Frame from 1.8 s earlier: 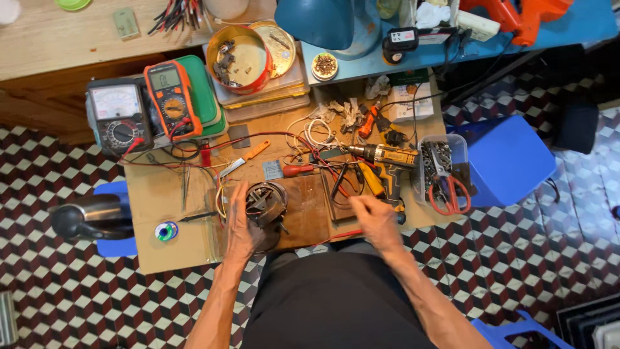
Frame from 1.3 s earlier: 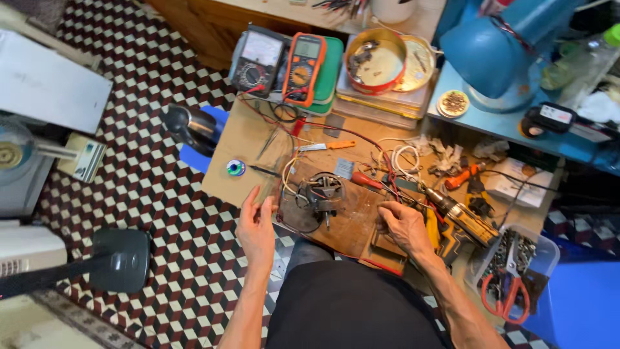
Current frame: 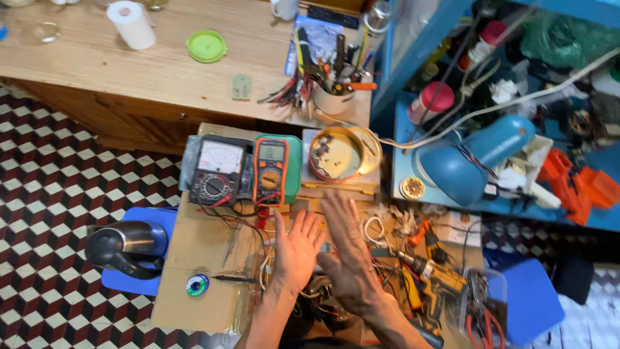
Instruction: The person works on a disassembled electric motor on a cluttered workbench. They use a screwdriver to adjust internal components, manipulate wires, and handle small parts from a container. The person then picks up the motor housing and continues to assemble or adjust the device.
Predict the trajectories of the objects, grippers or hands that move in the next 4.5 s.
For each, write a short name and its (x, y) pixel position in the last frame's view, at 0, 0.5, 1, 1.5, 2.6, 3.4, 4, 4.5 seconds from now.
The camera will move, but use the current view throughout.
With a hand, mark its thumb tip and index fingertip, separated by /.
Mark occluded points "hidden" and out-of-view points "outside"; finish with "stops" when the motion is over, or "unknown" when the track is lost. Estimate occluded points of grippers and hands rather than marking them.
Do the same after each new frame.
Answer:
crumpled dirty tissues: (402, 220) (402, 220) (398, 220) (378, 216) (365, 297) (364, 292) (369, 288) (369, 284)
left hand: (275, 214)/(308, 206) (319, 245)/(347, 228) (343, 317)/(357, 296) (403, 298)/(404, 294) (368, 268)/(384, 285) (382, 262)/(385, 269) (374, 267)/(383, 261) (373, 263)/(379, 257)
right hand: (323, 255)/(329, 205) (419, 273)/(421, 263) (423, 226)/(425, 220) (401, 221)/(400, 206) (430, 207)/(429, 204) (411, 235)/(409, 229) (391, 234)/(395, 231) (391, 231)/(391, 228)

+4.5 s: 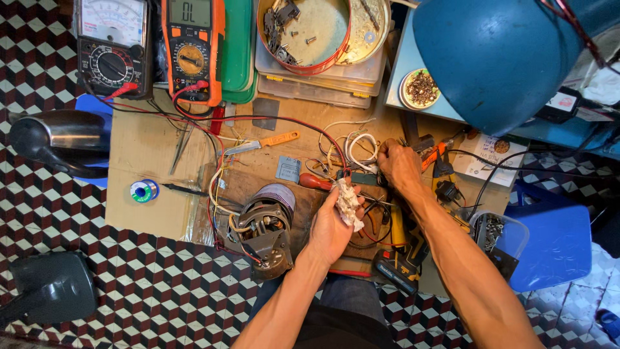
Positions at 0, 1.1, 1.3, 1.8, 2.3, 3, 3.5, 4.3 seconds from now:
crumpled dirty tissues: (349, 204) (338, 193) (330, 197) (332, 218) (329, 222) (327, 209) (339, 190) (301, 187)
left hand: (336, 184)/(350, 177) (329, 189)/(337, 177) (322, 190)/(329, 181) (325, 208)/(333, 201) (320, 213)/(328, 205) (321, 201)/(326, 192) (331, 188)/(337, 177) (292, 198)/(309, 189)
right hand: (373, 142)/(376, 138) (323, 179)/(329, 176) (317, 162)/(316, 164) (280, 113)/(284, 92) (291, 104)/(303, 95) (291, 111)/(299, 106) (337, 200)/(340, 200) (302, 204)/(293, 189)

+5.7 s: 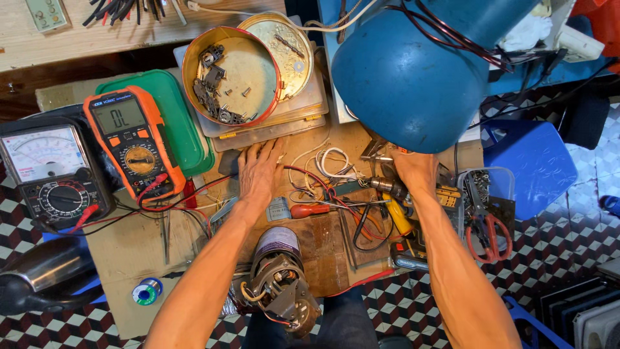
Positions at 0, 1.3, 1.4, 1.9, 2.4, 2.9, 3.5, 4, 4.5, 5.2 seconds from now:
electric motor with wires: (281, 281) (281, 281) (281, 281) (273, 277) (274, 288) (279, 274) (275, 271) (277, 269) (279, 269) (263, 274)
orange-handled screwdriver: hidden (407, 267) (381, 245) (332, 240) (334, 243) (326, 224) (338, 227) (344, 240) (360, 246) (333, 222)
left hand: (287, 161)/(286, 125) (406, 343)/(389, 316) outside (306, 306)/(231, 267) (313, 319)/(245, 294) (314, 292)/(237, 267) (314, 288)/(240, 268) (316, 289)/(243, 268) (320, 290)/(248, 269) (308, 289)/(229, 270)
right hand: (385, 141)/(403, 135) outside/(393, 305) (391, 313)/(377, 273) (322, 295)/(311, 266) (327, 296)/(309, 278) (325, 270)/(314, 256) (328, 259)/(302, 239) (336, 269)/(304, 241) (337, 266)/(310, 239) (299, 276)/(285, 242)

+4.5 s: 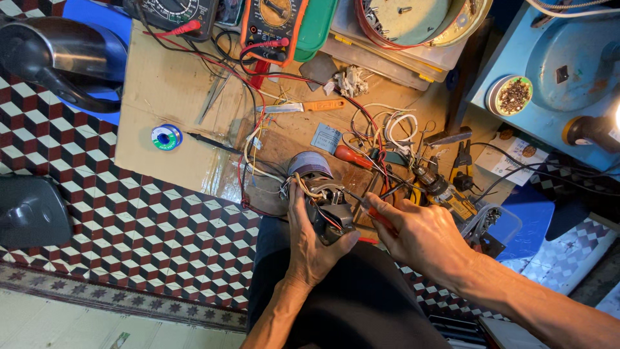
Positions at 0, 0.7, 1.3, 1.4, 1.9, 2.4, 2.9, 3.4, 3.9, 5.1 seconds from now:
electric motor with wires: (322, 199) (311, 203) (313, 207) (312, 208) (312, 205) (309, 203) (302, 203) (306, 204) (303, 210) (310, 186)
orange-handled screwdriver: (382, 218) (380, 208) (355, 206) (354, 208) (348, 211) (340, 207) (348, 202) (352, 200) (349, 191) (333, 236)
left hand: (358, 236)/(297, 183) (357, 232)/(288, 176) (358, 229)/(301, 184) (358, 228)/(300, 184) (356, 226)/(301, 184) (359, 229)/(297, 182) (360, 225)/(292, 183) (360, 223)/(294, 183) (351, 241)/(279, 184) (338, 205)/(292, 181)
right hand: (380, 227)/(368, 193) (370, 220)/(367, 185) (348, 220)/(341, 190) (346, 220)/(340, 191) (342, 221)/(333, 193) (335, 220)/(334, 195) (334, 216)/(334, 184) (333, 208)/(342, 183) (331, 205)/(339, 178) (330, 251)/(332, 221)

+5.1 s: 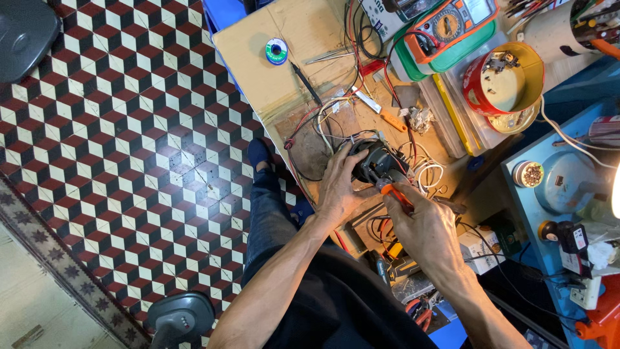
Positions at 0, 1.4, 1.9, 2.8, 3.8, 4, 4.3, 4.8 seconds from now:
electric motor with wires: (376, 163) (380, 178) (378, 179) (376, 186) stops
orange-handled screwdriver: (395, 195) (381, 206) (371, 217) (377, 233) (375, 233) (377, 236) (377, 231) (372, 234)
left hand: (379, 194)/(365, 151) (358, 200)/(399, 159) (366, 201)/(404, 159) (367, 202)/(402, 163) (369, 204)/(402, 166) (366, 206)/(402, 167) (370, 203)/(404, 165) (376, 205)/(401, 168)
right hand: (390, 202)/(397, 186) (372, 211)/(379, 203) (361, 221)/(376, 214) (371, 230)/(382, 235) (369, 225)/(380, 228) (371, 234)/(376, 238) (364, 230)/(379, 222) (364, 233)/(373, 230)

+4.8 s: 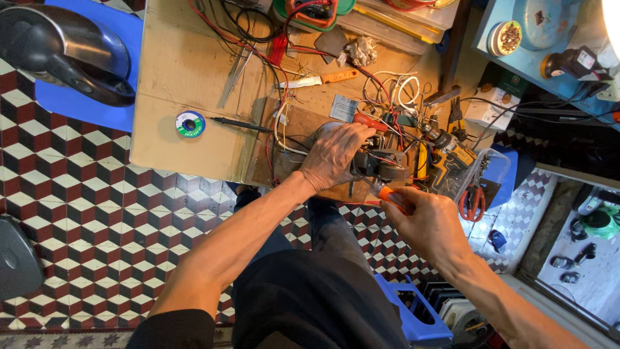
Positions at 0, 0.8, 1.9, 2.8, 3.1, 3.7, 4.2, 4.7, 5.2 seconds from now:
electric motor with wires: (372, 158) (366, 155) (368, 154) (363, 160) (365, 161) (363, 162) (357, 158) (358, 159) (364, 160)
orange-handled screwdriver: (395, 199) (395, 203) (394, 204) (378, 192) (388, 201) (417, 203) (409, 195) (410, 196) (412, 189)
left hand: (380, 172)/(377, 125) (360, 152)/(377, 125) (356, 160)/(375, 129) (368, 179)/(370, 131) (365, 179)/(373, 133) (362, 176)/(373, 135) (357, 172)/(363, 136) (358, 172)/(363, 136) (364, 174)/(368, 138)
right hand: (388, 206)/(393, 192) (385, 207)/(392, 192) (383, 207)/(392, 196) (375, 194)/(385, 192) (379, 205)/(394, 191) (411, 207)/(418, 197) (406, 201)/(410, 191) (406, 203)/(410, 191) (412, 201)/(421, 191)

